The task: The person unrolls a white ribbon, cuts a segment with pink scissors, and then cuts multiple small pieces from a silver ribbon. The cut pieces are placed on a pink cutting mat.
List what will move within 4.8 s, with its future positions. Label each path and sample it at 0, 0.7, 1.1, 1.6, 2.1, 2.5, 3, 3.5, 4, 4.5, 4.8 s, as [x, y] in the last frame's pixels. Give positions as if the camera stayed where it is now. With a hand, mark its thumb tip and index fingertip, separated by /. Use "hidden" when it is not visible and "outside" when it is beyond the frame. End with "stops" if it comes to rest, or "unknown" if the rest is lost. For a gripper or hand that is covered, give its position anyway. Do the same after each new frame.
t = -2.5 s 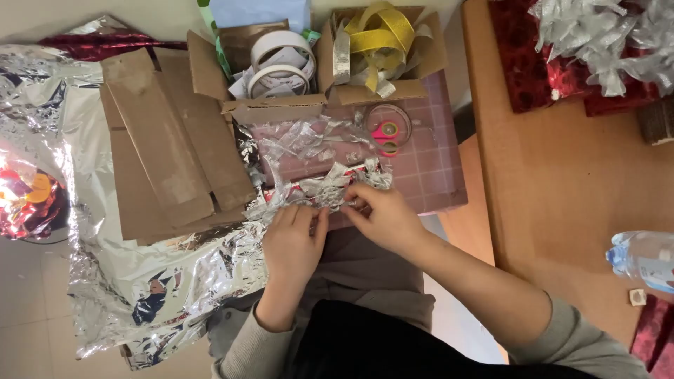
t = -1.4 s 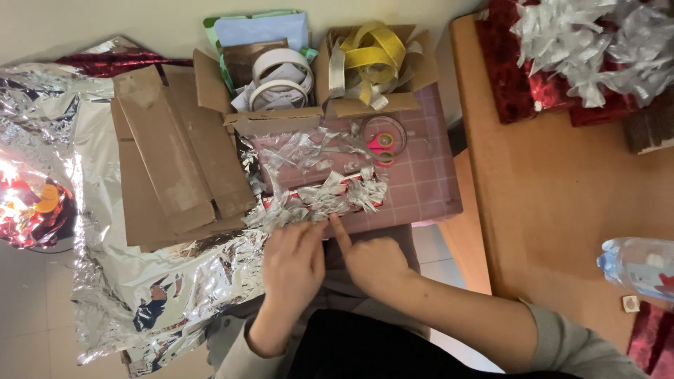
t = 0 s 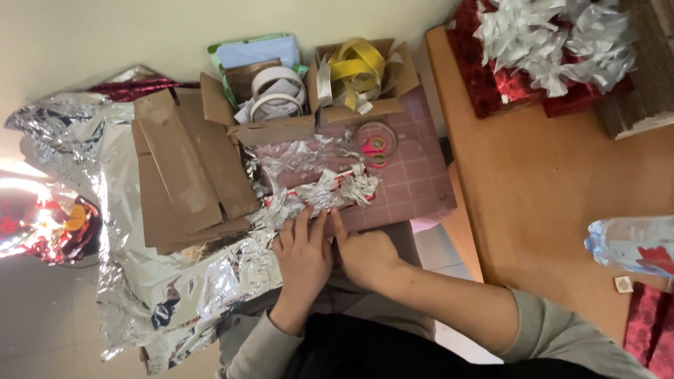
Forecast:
white tape roll: [375, 141] [375, 141] [375, 141] [375, 141] [375, 141] [375, 141] [378, 142] [367, 147] [359, 153] [324, 199] [331, 218]
left hand: [322, 234]/[325, 213] [318, 225]/[322, 210] [321, 226]/[323, 208] [314, 206]/[314, 202] [309, 204]/[310, 206] [314, 196]/[313, 192] [369, 159]/[373, 148] [379, 158]/[377, 143] [379, 165]/[338, 101] [347, 219]/[301, 149] [346, 261]/[319, 178]
right hand: [348, 254]/[336, 211] [338, 252]/[333, 207] [337, 253]/[331, 207] [337, 248]/[330, 207] [336, 255]/[328, 205] [335, 241]/[328, 198] [380, 156]/[376, 139] [383, 144]/[382, 141] [381, 168]/[383, 162] [333, 229]/[325, 207] [330, 251]/[329, 250]

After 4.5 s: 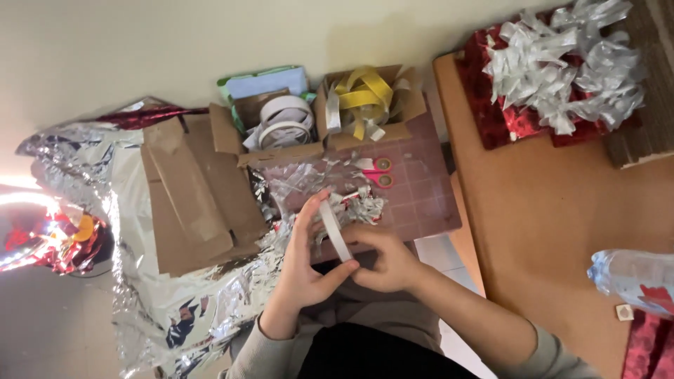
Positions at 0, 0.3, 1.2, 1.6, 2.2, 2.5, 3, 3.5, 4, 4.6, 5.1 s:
white tape roll: [335, 232] [342, 256] [342, 256] [345, 253] [337, 258] [336, 259] [337, 260] [345, 260] [338, 257] [336, 261] [333, 261]
left hand: [360, 263]/[315, 196] [361, 311]/[333, 228] [354, 283]/[332, 244] [347, 280]/[340, 257] [335, 286]/[331, 241] [333, 277]/[332, 245] [341, 285]/[316, 240] [327, 275]/[339, 252] [351, 286]/[320, 243] [349, 289]/[314, 239] [344, 290]/[313, 240]
right hand: [345, 270]/[338, 249] [344, 296]/[342, 292] [352, 293]/[338, 286] [354, 283]/[346, 304] [343, 291]/[337, 307] [345, 282]/[328, 284] [356, 297]/[343, 303] [363, 279]/[344, 276] [357, 284]/[353, 290] [357, 291]/[351, 294] [356, 292]/[337, 294]

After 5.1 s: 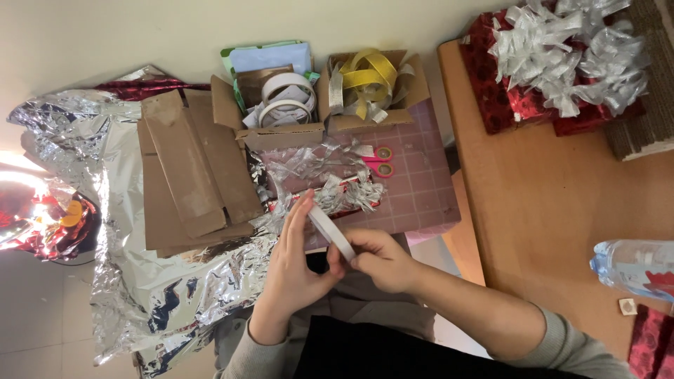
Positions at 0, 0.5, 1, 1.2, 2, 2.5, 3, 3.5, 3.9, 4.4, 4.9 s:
white tape roll: [331, 233] [337, 236] [334, 233] [336, 235] [337, 235] [336, 235] [336, 233] [328, 245] [333, 263] [340, 265] [338, 265]
left hand: [341, 261]/[312, 202] [329, 245]/[333, 218] [341, 253]/[325, 207] [335, 250]/[329, 214] [336, 255]/[329, 211] [333, 254]/[330, 214] [333, 248]/[329, 212] [356, 275]/[328, 212] [354, 304]/[336, 231] [358, 304]/[336, 245] [355, 302]/[334, 245]
right hand: [354, 262]/[335, 262] [352, 258]/[338, 253] [351, 255]/[324, 243] [356, 254]/[333, 251] [357, 254]/[333, 251] [356, 255]/[334, 252] [355, 251]/[336, 253] [342, 256]/[344, 244] [366, 262]/[350, 259] [367, 276]/[369, 267] [368, 273]/[367, 267]

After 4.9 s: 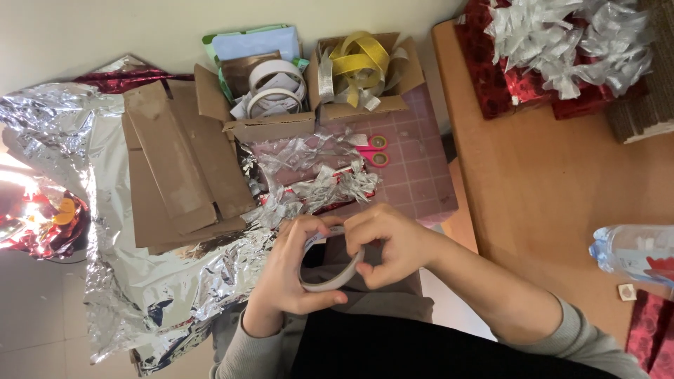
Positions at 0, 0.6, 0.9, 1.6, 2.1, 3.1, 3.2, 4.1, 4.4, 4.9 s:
white tape roll: [331, 259] [330, 260] [328, 259] [329, 232] [327, 230] [330, 226] [330, 226] [324, 240] [326, 242] [326, 234]
left hand: [348, 297]/[326, 238] [347, 302]/[330, 241] [349, 295]/[328, 239] [367, 273]/[325, 209] [370, 265]/[323, 205] [369, 266]/[322, 200] [370, 266]/[321, 201] [341, 285]/[326, 201] [344, 293]/[328, 204] [356, 283]/[312, 201]
right hand: [361, 266]/[360, 261] [368, 258]/[361, 263] [360, 265]/[361, 260] [348, 241]/[342, 263] [347, 240]/[336, 258] [349, 242]/[344, 258] [350, 242]/[344, 258] [355, 242]/[348, 222] [341, 265]/[340, 237] [347, 245]/[336, 223]

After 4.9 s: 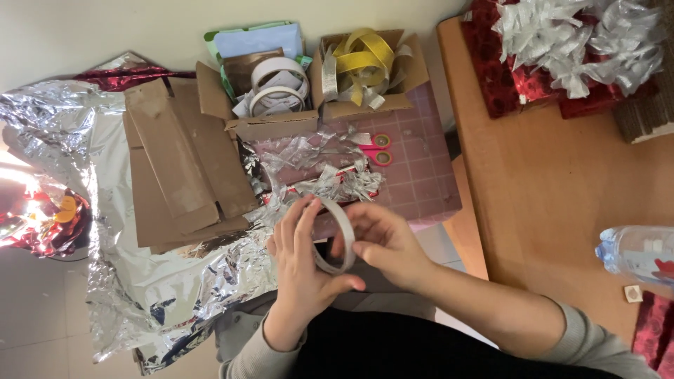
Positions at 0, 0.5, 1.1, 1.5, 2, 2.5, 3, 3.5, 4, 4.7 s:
left hand: [362, 285]/[316, 202] [357, 277]/[308, 201] [348, 257]/[297, 202] [339, 248]/[319, 207] [347, 259]/[309, 199] [341, 250]/[324, 210] [348, 259]/[317, 204] [334, 250]/[305, 204] [335, 246]/[323, 214] [340, 246]/[320, 211]
right hand: [352, 246]/[341, 223] [356, 265]/[334, 262] [360, 266]/[340, 268] [359, 255]/[343, 253] [347, 258]/[334, 261] [341, 255]/[335, 252] [345, 254]/[334, 255] [348, 258]/[330, 260] [350, 247]/[335, 258] [343, 252]/[325, 250]

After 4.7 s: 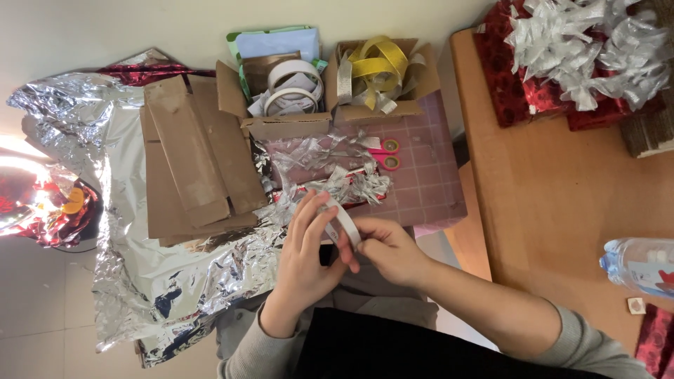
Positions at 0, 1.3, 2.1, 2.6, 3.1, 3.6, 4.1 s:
white tape roll: [339, 225] [341, 221] [345, 216] [347, 215] [346, 213] [333, 210] [331, 203]
left hand: [351, 243]/[335, 207] [351, 238]/[336, 202] [360, 236]/[338, 200] [361, 235]/[340, 198] [359, 239]/[340, 194] [357, 235]/[323, 179] [349, 229]/[331, 173]
right hand: [354, 248]/[337, 246] [359, 238]/[343, 240] [360, 234]/[341, 235] [365, 234]/[344, 233] [365, 233]/[344, 229] [359, 220]/[354, 202] [361, 203]/[358, 199]

